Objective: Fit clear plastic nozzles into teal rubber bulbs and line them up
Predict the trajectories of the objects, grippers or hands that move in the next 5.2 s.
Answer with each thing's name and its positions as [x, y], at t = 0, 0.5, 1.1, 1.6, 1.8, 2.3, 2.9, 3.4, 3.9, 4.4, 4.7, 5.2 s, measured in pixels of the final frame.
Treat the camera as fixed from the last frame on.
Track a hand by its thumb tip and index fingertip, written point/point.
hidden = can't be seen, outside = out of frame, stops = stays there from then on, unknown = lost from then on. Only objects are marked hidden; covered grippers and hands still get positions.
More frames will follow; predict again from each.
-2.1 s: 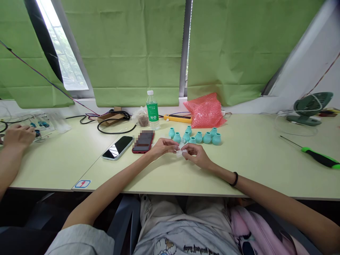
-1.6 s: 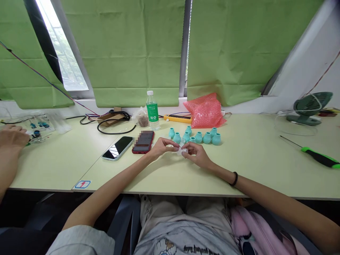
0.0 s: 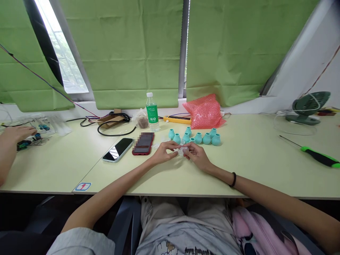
teal rubber bulb: [177, 139] [177, 139] [177, 139] [177, 139] [177, 139] [177, 139] [168, 141] [172, 147] [174, 150] [176, 153] [177, 154] [175, 150]
clear plastic nozzle base: [184, 150] [181, 150] [181, 151] [182, 148] [193, 136] [191, 139] [190, 142] [185, 149] [183, 153] [185, 154] [186, 154] [185, 150]
left hand: [179, 153]/[185, 149] [179, 150]/[183, 146] [181, 154]/[183, 149] [181, 151]/[182, 146] [176, 143]/[176, 134] [179, 137]/[177, 134] [173, 134]/[176, 135] [180, 154]/[179, 148] [181, 158]/[181, 152] [181, 159]/[182, 153] [182, 159]/[183, 153] [181, 154]/[182, 149]
right hand: [185, 150]/[183, 148] [182, 154]/[181, 148] [182, 155]/[181, 151] [185, 150]/[183, 145] [193, 139]/[192, 134] [190, 141]/[190, 137] [187, 146]/[190, 142] [184, 153]/[183, 148] [185, 157]/[182, 154] [185, 158]/[185, 156] [186, 158]/[185, 157] [185, 147]/[183, 149]

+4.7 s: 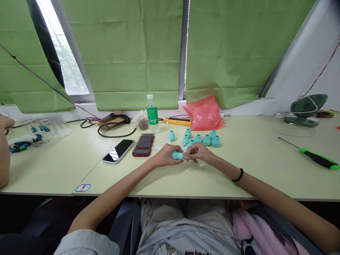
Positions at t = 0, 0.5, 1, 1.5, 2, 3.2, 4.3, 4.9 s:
teal rubber bulb: [177, 155] [175, 151] [168, 145] [168, 144] [169, 146] [179, 162] [174, 153] [175, 154]
clear plastic nozzle base: [186, 156] [184, 152] [175, 142] [174, 143] [176, 144] [185, 163] [179, 151] [180, 152]
left hand: [182, 161]/[183, 155] [181, 156]/[182, 150] [175, 146]/[175, 145] [173, 146]/[174, 145] [176, 147]/[175, 146] [187, 168]/[188, 158] [184, 155]/[183, 151] [184, 155]/[182, 152]
right hand: [186, 159]/[185, 158] [185, 148]/[182, 151] [181, 157]/[178, 146] [180, 158]/[176, 151] [182, 158]/[175, 152] [186, 153]/[186, 148] [187, 149]/[185, 147] [188, 151]/[184, 149]

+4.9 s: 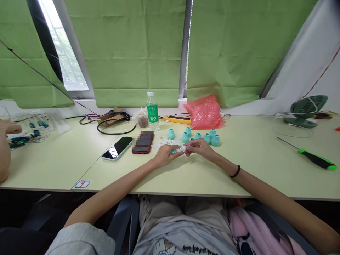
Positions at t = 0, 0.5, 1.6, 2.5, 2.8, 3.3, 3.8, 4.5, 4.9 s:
teal rubber bulb: [174, 152] [177, 153] [230, 138] stops
clear plastic nozzle base: [180, 150] [182, 151] [233, 130] stops
clear plastic nozzle tip: [184, 148] [185, 149] hidden [236, 126] stops
clear plastic nozzle base: hidden hidden hidden hidden [180, 152] [182, 150] [185, 141] [185, 142] [184, 146]
left hand: [183, 153]/[182, 150] [186, 153]/[184, 151] [164, 141]/[168, 140] [166, 147]/[168, 145] [169, 145]/[173, 142] [175, 147]/[176, 147] [174, 146]/[175, 147] [176, 147]/[176, 148] [177, 146]/[178, 144]
right hand: [187, 149]/[184, 147] [187, 146]/[187, 151] [233, 123]/[236, 124] [179, 154]/[175, 152] [179, 155]/[176, 150] [180, 152]/[179, 150] [184, 140]/[183, 140] [185, 142]/[182, 137] [182, 148]/[182, 146]

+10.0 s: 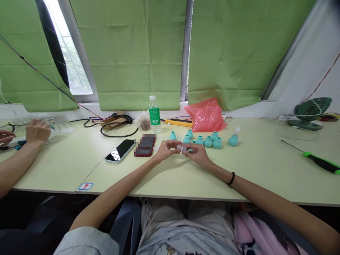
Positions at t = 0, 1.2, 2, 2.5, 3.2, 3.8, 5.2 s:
teal rubber bulb: [193, 143] [193, 143] [193, 143] [193, 143] [193, 143] [194, 149] [175, 151]
clear plastic nozzle base: [182, 148] [180, 151] [182, 149] [203, 137] [200, 138] [197, 140] [187, 149]
left hand: [182, 151]/[183, 144] [181, 157]/[184, 149] [182, 153]/[185, 149] [181, 151]/[184, 152] [181, 153]/[184, 154] [183, 153]/[185, 150] [184, 155]/[180, 155]
right hand: [183, 152]/[180, 145] [182, 154]/[178, 147] [185, 150]/[182, 145] [196, 136]/[203, 142] [195, 139]/[197, 140] [193, 141]/[195, 141] [188, 153]/[183, 148]

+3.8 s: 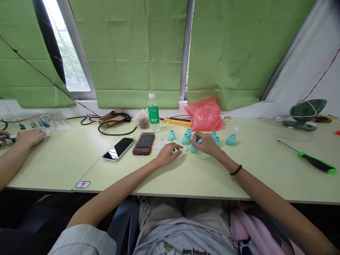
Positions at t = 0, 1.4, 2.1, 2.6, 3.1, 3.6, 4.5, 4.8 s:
teal rubber bulb: [193, 147] [174, 149] [176, 153] [178, 156] [176, 151] [170, 145] [172, 148] [172, 149]
clear plastic nozzle base: [195, 139] [186, 147] [184, 151] [184, 153] [185, 150] [177, 142] [179, 147] [178, 149]
left hand: [181, 152]/[183, 149] [182, 153]/[179, 154] [182, 157]/[178, 155] [183, 159]/[180, 153] [183, 154]/[182, 149] [177, 146]/[177, 138] [180, 151]/[180, 145] [181, 153]/[181, 147]
right hand: [192, 140]/[194, 140] [186, 152]/[182, 146] [184, 154]/[186, 158] [183, 152]/[186, 159] [186, 152]/[181, 147] [186, 146]/[187, 140] [186, 150]/[183, 145] [187, 152]/[182, 147]

